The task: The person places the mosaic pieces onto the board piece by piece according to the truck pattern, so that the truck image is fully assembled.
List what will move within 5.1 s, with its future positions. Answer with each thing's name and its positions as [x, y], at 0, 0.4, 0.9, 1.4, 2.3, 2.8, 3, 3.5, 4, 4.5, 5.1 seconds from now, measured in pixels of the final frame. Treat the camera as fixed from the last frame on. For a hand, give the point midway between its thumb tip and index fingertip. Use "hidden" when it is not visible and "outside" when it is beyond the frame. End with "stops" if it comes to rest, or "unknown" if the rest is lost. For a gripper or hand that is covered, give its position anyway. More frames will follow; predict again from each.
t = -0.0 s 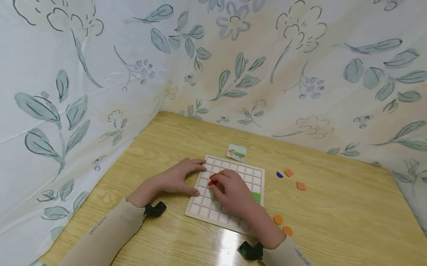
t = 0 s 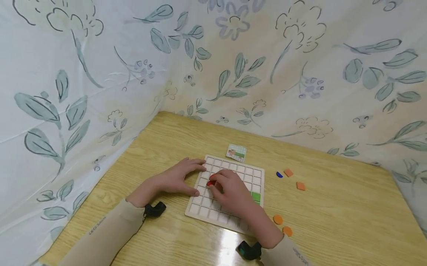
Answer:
right hand: [211, 185] [202, 184] [202, 183] [203, 183] [203, 183] [205, 183] [210, 183] [240, 186] [273, 176] [280, 175] [276, 176]

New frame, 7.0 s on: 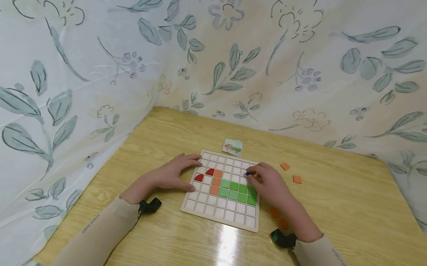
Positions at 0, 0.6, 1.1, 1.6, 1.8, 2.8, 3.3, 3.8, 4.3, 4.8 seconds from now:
blue semicircle tile: [248, 174] [222, 178] [206, 179] stops
right hand: [249, 176] [223, 180] [207, 182] [206, 182] [206, 182] [257, 178] [292, 178] [295, 178] [296, 178] [292, 176]

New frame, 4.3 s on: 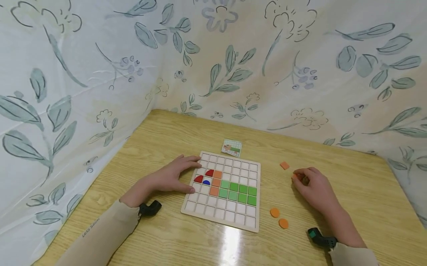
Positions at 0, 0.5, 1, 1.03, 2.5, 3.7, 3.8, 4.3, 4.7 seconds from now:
orange square tile: [296, 177] [292, 175] [266, 175] [263, 175] [206, 190] stops
right hand: [295, 177] [291, 175] [265, 175] [262, 175] [204, 193] [207, 189] [211, 187] [235, 171] [262, 158]

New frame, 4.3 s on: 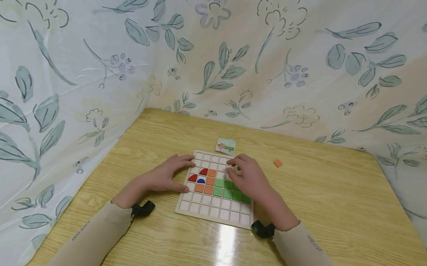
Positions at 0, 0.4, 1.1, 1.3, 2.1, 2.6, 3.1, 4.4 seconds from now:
orange square tile: [278, 163] [278, 163] [278, 163] [277, 162] [275, 160] [262, 157] [232, 171] [200, 184]
right hand: [229, 168] [255, 155] [279, 158] [278, 159] [276, 160] [261, 158] [229, 175] [201, 185]

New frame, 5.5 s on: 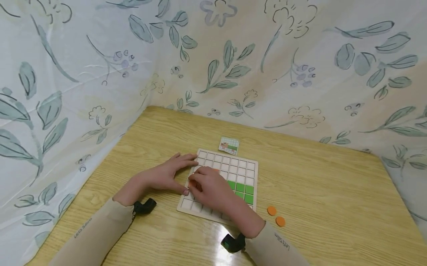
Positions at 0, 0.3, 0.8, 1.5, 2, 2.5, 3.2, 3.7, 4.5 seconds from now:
orange round tile: [272, 211] [272, 211] [272, 211] [272, 211] [272, 211] [272, 211] [272, 211] [272, 210] [255, 205]
right hand: [191, 186] [191, 186] [191, 186] [200, 186] [225, 193] [256, 201] [269, 212] [272, 212] [253, 208]

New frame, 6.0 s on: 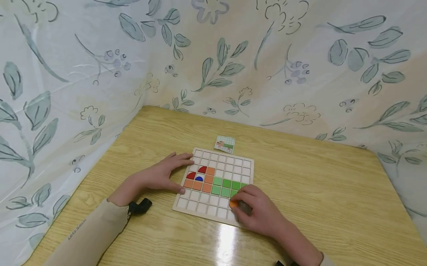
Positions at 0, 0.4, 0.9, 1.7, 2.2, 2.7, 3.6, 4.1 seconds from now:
orange round tile: hidden hidden hidden [276, 218] [277, 217] [274, 213] [233, 192] [208, 192]
right hand: [234, 208] [242, 205] [255, 206] [274, 221] [275, 219] [273, 215] [233, 194] [207, 194]

